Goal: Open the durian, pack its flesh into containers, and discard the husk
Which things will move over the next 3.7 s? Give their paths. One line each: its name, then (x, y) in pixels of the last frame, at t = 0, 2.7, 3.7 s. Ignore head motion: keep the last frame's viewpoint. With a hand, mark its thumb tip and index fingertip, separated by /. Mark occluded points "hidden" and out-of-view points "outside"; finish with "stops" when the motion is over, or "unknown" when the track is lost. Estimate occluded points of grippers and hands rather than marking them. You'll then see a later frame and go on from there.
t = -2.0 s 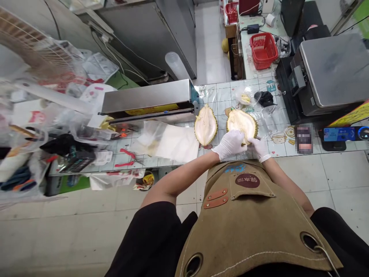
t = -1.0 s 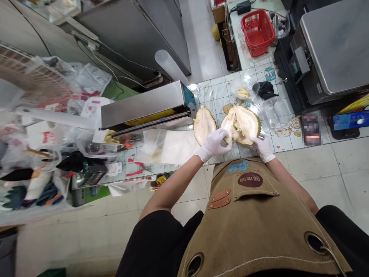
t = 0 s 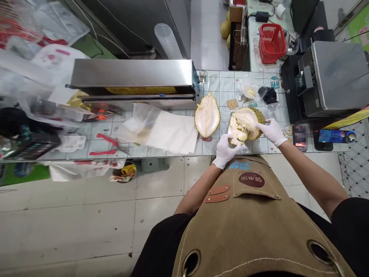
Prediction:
large durian husk section: (249, 122) (251, 112) (251, 112)
durian wedge with flesh: (236, 132) (226, 131) (227, 131)
left hand: (238, 143)/(233, 138) (196, 140)/(192, 134) (179, 140)/(173, 138)
right hand: (254, 126)/(264, 122) (235, 141)/(239, 139) (219, 144)/(225, 139)

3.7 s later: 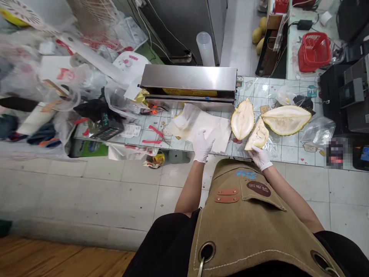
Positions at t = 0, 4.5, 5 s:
durian wedge with flesh: (258, 135) (267, 144) (268, 147)
translucent plastic bag: (183, 122) (151, 123) (141, 138)
left hand: (213, 138)/(208, 135) (142, 138)/(151, 135) (227, 143)/(226, 140)
right hand: (250, 147)/(254, 143) (266, 156)/(267, 148) (268, 159)/(269, 150)

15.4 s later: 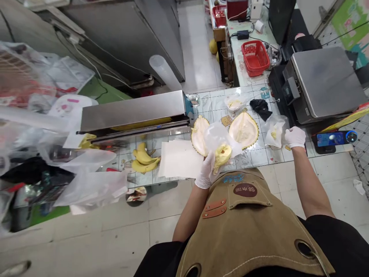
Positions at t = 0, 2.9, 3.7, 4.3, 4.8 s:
clear plastic container: (276, 133) (276, 129) (276, 127) (278, 120) (218, 116)
single white liner sheet: (218, 137) (202, 102) stops
left hand: (213, 149)/(222, 144) (272, 141)/(272, 139) (237, 148)/(237, 150) (199, 147)/(190, 148) (198, 145)/(196, 143)

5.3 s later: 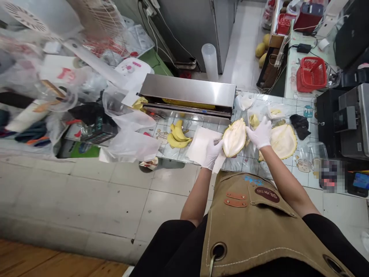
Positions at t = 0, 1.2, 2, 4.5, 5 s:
small durian husk half: (235, 138) (223, 142) (223, 142) hidden hidden
stack of white paper sheets: (202, 146) (198, 155) (199, 156) outside outside
clear plastic container: (256, 118) (249, 124) (249, 124) hidden hidden
left hand: (222, 141)/(219, 139) (192, 162)/(190, 154) (175, 158)/(188, 147) outside outside
right hand: (245, 128)/(263, 118) (203, 167)/(211, 158) (193, 168)/(196, 162) outside outside

